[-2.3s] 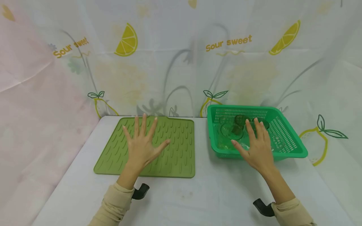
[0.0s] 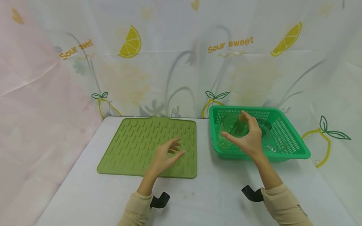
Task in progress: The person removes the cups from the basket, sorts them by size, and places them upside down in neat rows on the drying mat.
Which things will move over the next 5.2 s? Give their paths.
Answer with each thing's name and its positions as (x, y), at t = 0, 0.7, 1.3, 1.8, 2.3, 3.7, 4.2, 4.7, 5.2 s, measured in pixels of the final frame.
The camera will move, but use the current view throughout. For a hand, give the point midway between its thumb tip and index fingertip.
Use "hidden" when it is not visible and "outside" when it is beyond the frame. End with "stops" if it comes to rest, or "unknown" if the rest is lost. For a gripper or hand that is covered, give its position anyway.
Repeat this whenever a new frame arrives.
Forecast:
tall light green glass: (231, 130) (218, 134) (210, 139) (203, 139) (198, 140) (201, 141) (192, 143) (191, 126) (185, 120)
left hand: (180, 146) (191, 137) (200, 136) (203, 138) (196, 139) (180, 142) (169, 155) (138, 171) (125, 181)
right hand: (230, 123) (215, 131) (203, 135) (198, 137) (195, 139) (215, 138) (206, 132) (194, 117) (184, 110)

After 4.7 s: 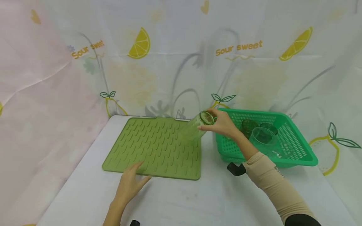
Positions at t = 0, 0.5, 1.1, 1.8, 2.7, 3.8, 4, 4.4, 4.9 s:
tall light green glass: (196, 127) (191, 121) (188, 122) stops
left hand: (143, 170) (130, 179) (127, 179) (107, 170) (110, 165) stops
right hand: (200, 118) (189, 111) (185, 111) (183, 112) (189, 110) (259, 128) (264, 131) (265, 138) (259, 138)

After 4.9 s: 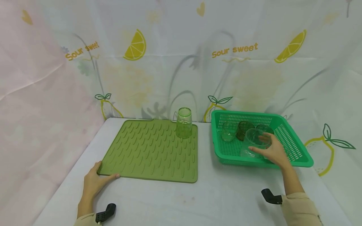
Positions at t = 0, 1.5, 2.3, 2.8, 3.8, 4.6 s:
tall clear glass: (255, 143) (244, 135) (218, 140) (210, 142) (199, 145) (198, 144)
left hand: (104, 169) (139, 144) (176, 139) (188, 137) (186, 141) (179, 137)
right hand: (255, 140) (245, 131) (216, 137) (206, 139) (195, 145) (206, 149)

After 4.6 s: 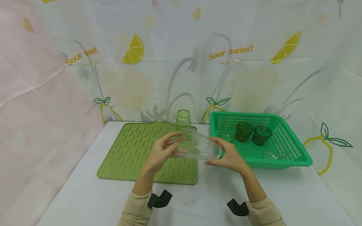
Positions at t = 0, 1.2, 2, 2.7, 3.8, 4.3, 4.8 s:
tall clear glass: (196, 145) (197, 147) (188, 141) (170, 125) (163, 122) (164, 125) (163, 126)
left hand: (177, 139) (180, 146) (161, 155) (109, 183) (102, 176) (102, 177) unknown
right hand: (204, 150) (211, 145) (200, 132) (170, 114) (158, 112) stops

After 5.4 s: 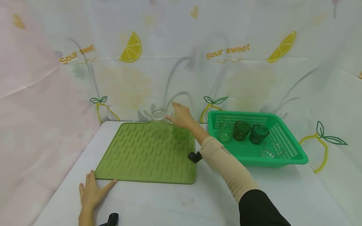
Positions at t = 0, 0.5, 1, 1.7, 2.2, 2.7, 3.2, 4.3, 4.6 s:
small pale transparent glass: (225, 132) (225, 132) (226, 130) (221, 135) (225, 130) (229, 133) (220, 139) (201, 151) (201, 152)
left hand: (99, 177) (99, 177) (99, 177) (99, 178) (98, 178) (111, 170) (139, 160) (191, 148) (195, 150)
right hand: (166, 109) (207, 114) (220, 126) (219, 133) (224, 126) (226, 130) (217, 137) (197, 150) (196, 151)

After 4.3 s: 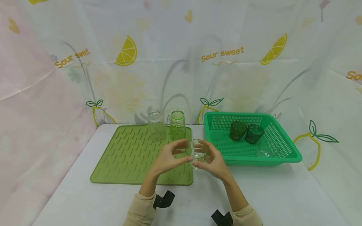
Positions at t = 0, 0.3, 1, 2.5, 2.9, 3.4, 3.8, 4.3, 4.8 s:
small pale transparent glass: (197, 153) (196, 153) (195, 155) (189, 145) (189, 146) (182, 139) (177, 141) (181, 145) (179, 152)
left hand: (187, 150) (191, 151) (194, 156) (177, 144) (176, 147) (137, 167) (106, 180) (97, 184) (96, 184)
right hand: (193, 151) (192, 152) (189, 157) (196, 142) (190, 143) (184, 138) (178, 137) (177, 141) (176, 148)

